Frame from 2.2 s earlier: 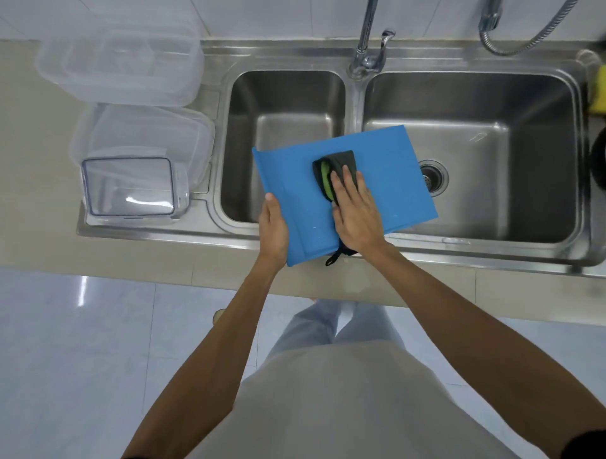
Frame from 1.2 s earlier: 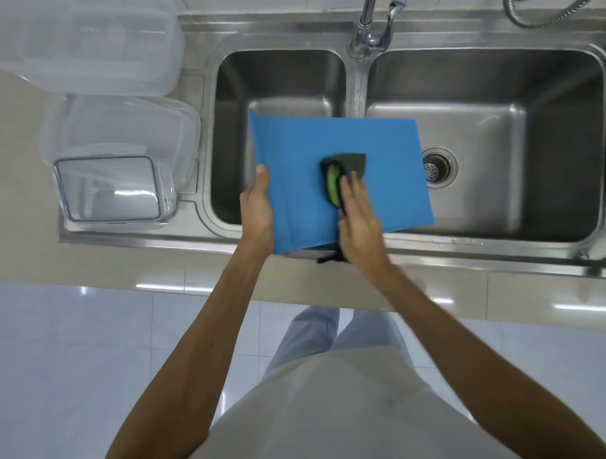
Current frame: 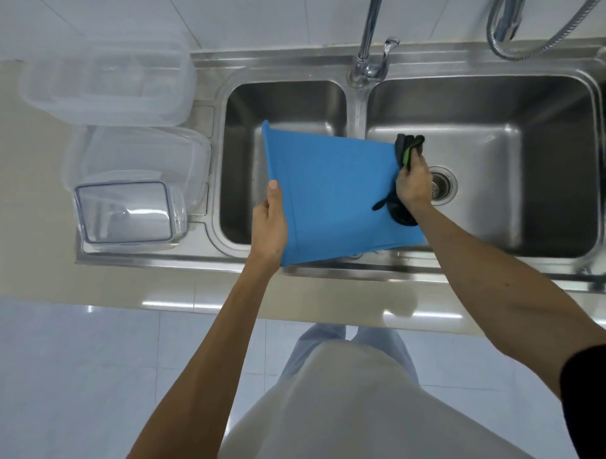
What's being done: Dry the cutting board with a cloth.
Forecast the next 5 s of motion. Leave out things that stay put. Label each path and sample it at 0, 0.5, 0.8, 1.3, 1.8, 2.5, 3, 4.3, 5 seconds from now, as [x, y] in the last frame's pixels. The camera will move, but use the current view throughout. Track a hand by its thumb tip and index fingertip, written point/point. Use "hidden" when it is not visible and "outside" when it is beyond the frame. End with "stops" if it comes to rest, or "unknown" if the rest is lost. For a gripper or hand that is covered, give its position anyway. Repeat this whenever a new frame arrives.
blue plastic cutting board: [339, 196] [359, 186] [363, 186] [346, 201] [376, 190] [340, 210] [346, 181] [318, 175] [320, 177]
dark gray and green cloth: [405, 178] [312, 210] [386, 195] [441, 188] [351, 205] [420, 188] [468, 180] [347, 162] [349, 170]
left hand: [273, 181]/[297, 195] [296, 165]/[320, 181] [280, 166]/[308, 177] [256, 184]/[285, 196] [270, 192]/[299, 197] [250, 202]/[269, 211] [254, 162]/[252, 152] [266, 140]/[268, 177] [267, 144]/[267, 181]
right hand: [406, 169]/[414, 149] [311, 228]/[313, 192] [406, 221]/[399, 187] [461, 201]/[464, 172] [379, 226]/[377, 188] [444, 214]/[431, 193] [449, 176]/[438, 151] [332, 181]/[349, 151] [360, 154]/[366, 169]

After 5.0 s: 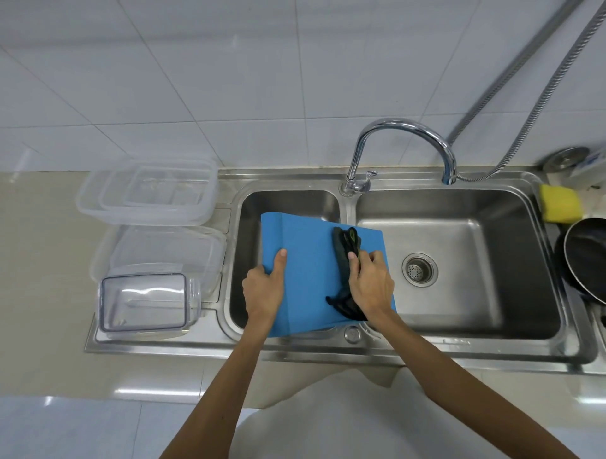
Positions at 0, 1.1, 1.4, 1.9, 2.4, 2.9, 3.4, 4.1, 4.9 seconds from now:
blue plastic cutting board: [324, 274] [326, 274] [328, 274] [324, 274] [331, 273] [329, 274] [333, 269] [324, 251] [315, 267]
dark gray and green cloth: [346, 265] [410, 254] [316, 272] [349, 273] [352, 269] [353, 267] [294, 247] [290, 252] [291, 237]
left hand: [282, 250]/[279, 277] [281, 250]/[278, 277] [280, 249]/[277, 276] [281, 248]/[279, 275] [289, 247]/[284, 273] [289, 245]/[282, 276] [270, 250]/[289, 267] [260, 227]/[276, 251] [243, 241]/[259, 269]
right hand: [354, 254]/[360, 264] [415, 235]/[411, 238] [311, 261]/[309, 257] [355, 258]/[368, 252] [360, 303]/[365, 276] [348, 284]/[349, 258] [288, 267]/[293, 235] [283, 274]/[290, 245] [293, 264]/[293, 231]

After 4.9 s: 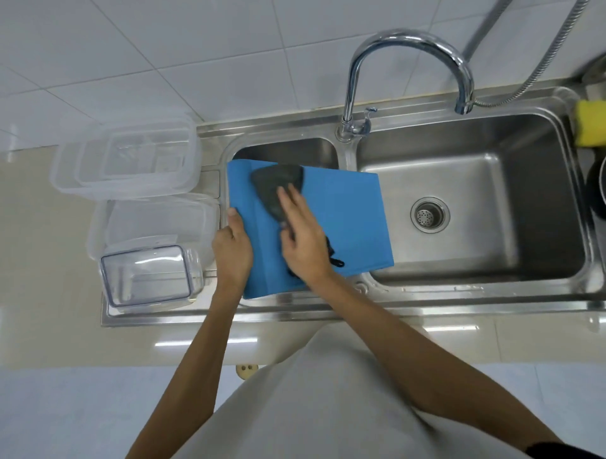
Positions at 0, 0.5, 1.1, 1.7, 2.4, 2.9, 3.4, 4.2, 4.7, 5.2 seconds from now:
blue plastic cutting board: [312, 227] [309, 227] [329, 214] [340, 211] [322, 231] [323, 231] [331, 234] [328, 223] [335, 241] [345, 265]
dark gray and green cloth: [282, 197] [378, 195] [328, 230] [293, 228] [358, 187] [370, 217] [298, 234] [406, 225] [419, 218] [440, 208]
left hand: [229, 208]/[252, 235] [247, 211]/[252, 250] [250, 194]/[263, 214] [250, 204]/[269, 220] [252, 207]/[268, 231] [258, 211]/[271, 234] [255, 219]/[277, 244] [253, 208]/[262, 218] unknown
right hand: [288, 226]/[284, 190] [378, 190]/[393, 182] [330, 245]/[331, 224] [282, 244]/[284, 220] [348, 167]/[362, 149] [363, 220]/[376, 200] [293, 247]/[290, 224] [421, 193]/[411, 204] unknown

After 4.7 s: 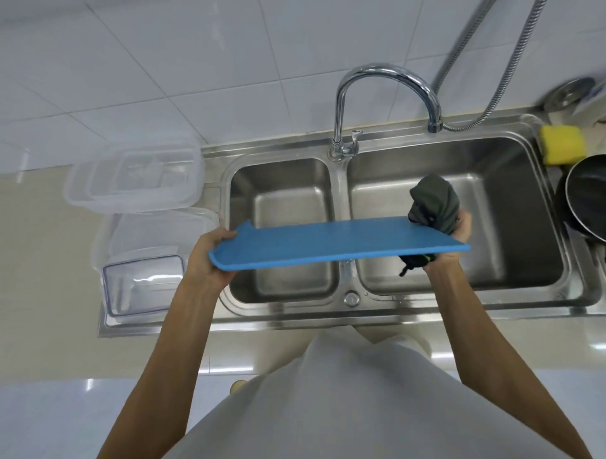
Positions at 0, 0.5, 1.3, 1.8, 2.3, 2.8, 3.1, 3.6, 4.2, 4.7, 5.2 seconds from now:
blue plastic cutting board: [326, 249] [334, 269] [297, 254] [274, 235] [255, 255] [232, 289] [303, 287] [238, 246] [369, 205] outside outside
dark gray and green cloth: [404, 229] [420, 216] [200, 218] [224, 332] [211, 328] [341, 170] [171, 271] [240, 258] [391, 203] [489, 258] outside

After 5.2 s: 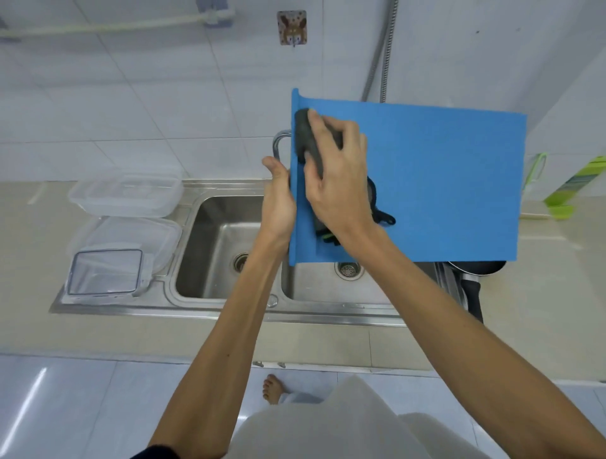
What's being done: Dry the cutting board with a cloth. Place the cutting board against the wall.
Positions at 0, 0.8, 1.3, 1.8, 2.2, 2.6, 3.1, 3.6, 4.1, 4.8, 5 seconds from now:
blue plastic cutting board: [407, 182] [372, 202] [384, 220] [390, 217] [482, 228] outside outside outside outside outside outside
dark gray and green cloth: [320, 159] [443, 310] [432, 328] [437, 334] [437, 334] [437, 334] hidden hidden hidden hidden hidden
left hand: [268, 154]/[315, 165] [283, 187]/[305, 209] [288, 207]/[314, 220] [291, 199]/[315, 213] [398, 175]/[408, 191] outside outside outside outside outside outside
right hand: [314, 155]/[317, 114] [433, 307]/[438, 280] [412, 316]/[420, 300] [499, 245]/[491, 239] outside/[597, 249] outside outside outside outside outside outside

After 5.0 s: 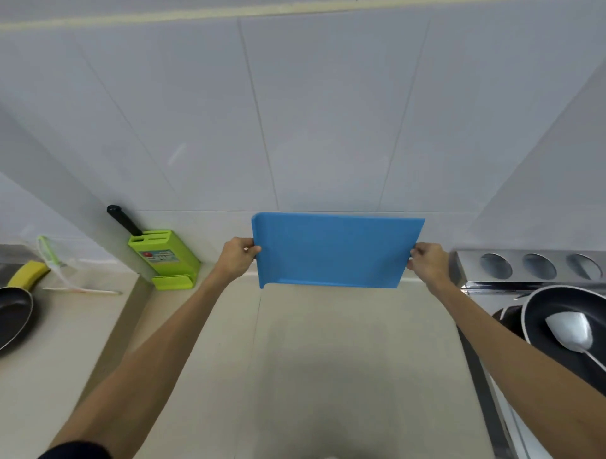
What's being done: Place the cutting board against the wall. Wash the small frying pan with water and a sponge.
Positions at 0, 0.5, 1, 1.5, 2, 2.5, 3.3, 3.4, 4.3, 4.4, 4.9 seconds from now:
left hand: [256, 248]/[261, 249] [266, 266]/[272, 262] [270, 257]/[276, 255] [271, 250]/[276, 247] [270, 249]/[273, 244] [269, 250]/[272, 246] [261, 270]/[240, 255] [252, 277]/[233, 261] outside outside outside
right hand: [417, 257]/[406, 260] [397, 263]/[392, 261] [392, 262]/[387, 257] [394, 254]/[391, 253] [389, 254]/[388, 252] [386, 253]/[386, 253] [375, 262]/[396, 253] [363, 263]/[384, 253] [10, 374]/[63, 331] outside/[11, 346] outside

